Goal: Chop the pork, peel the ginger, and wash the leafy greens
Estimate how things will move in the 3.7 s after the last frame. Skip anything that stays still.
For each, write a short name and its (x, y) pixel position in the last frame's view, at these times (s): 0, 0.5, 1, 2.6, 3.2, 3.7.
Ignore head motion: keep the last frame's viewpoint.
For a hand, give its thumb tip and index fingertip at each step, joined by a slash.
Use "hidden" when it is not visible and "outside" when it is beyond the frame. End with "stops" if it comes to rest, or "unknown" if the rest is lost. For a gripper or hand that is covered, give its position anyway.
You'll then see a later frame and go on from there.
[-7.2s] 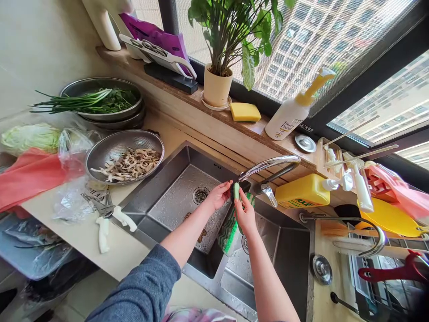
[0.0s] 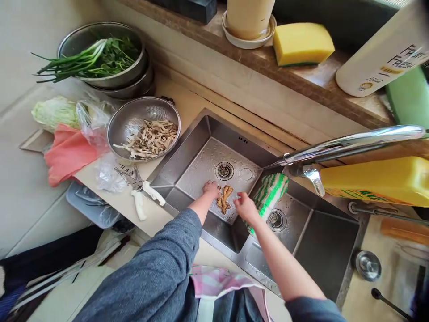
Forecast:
bunch of ginger root: (225, 199) (220, 191) (240, 169) hidden outside outside
left hand: (221, 198)/(217, 186) (215, 194)/(212, 191) (234, 172)/(235, 175) (323, 216)/(316, 211) (348, 215)/(342, 217) (337, 200)/(344, 204)

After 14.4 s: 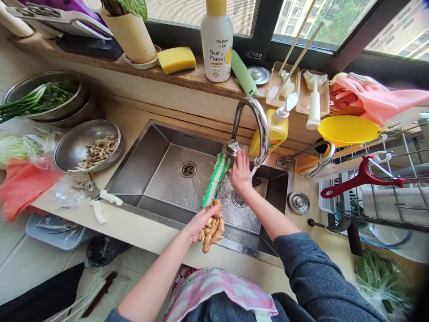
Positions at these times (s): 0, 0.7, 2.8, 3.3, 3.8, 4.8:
bunch of ginger root: (212, 227) (209, 228) (255, 223) hidden hidden (323, 279)
left hand: (219, 207)/(220, 211) (209, 209)/(212, 211) (254, 204)/(253, 205) unknown
right hand: (232, 167)/(234, 152) (232, 180)/(231, 175) outside outside outside (286, 251)/(288, 230)

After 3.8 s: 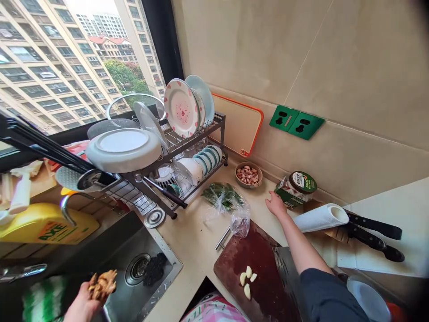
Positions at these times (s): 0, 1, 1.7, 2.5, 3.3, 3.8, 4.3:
bunch of ginger root: hidden (81, 301) (266, 195) (271, 180) (254, 194) hidden hidden
dark steel wool scrubber: (155, 269) (155, 269) (155, 269) (155, 269) (155, 269) (155, 274) (147, 239)
right hand: (268, 200)/(271, 193) (86, 307)/(101, 279) (264, 192)/(268, 190) unknown

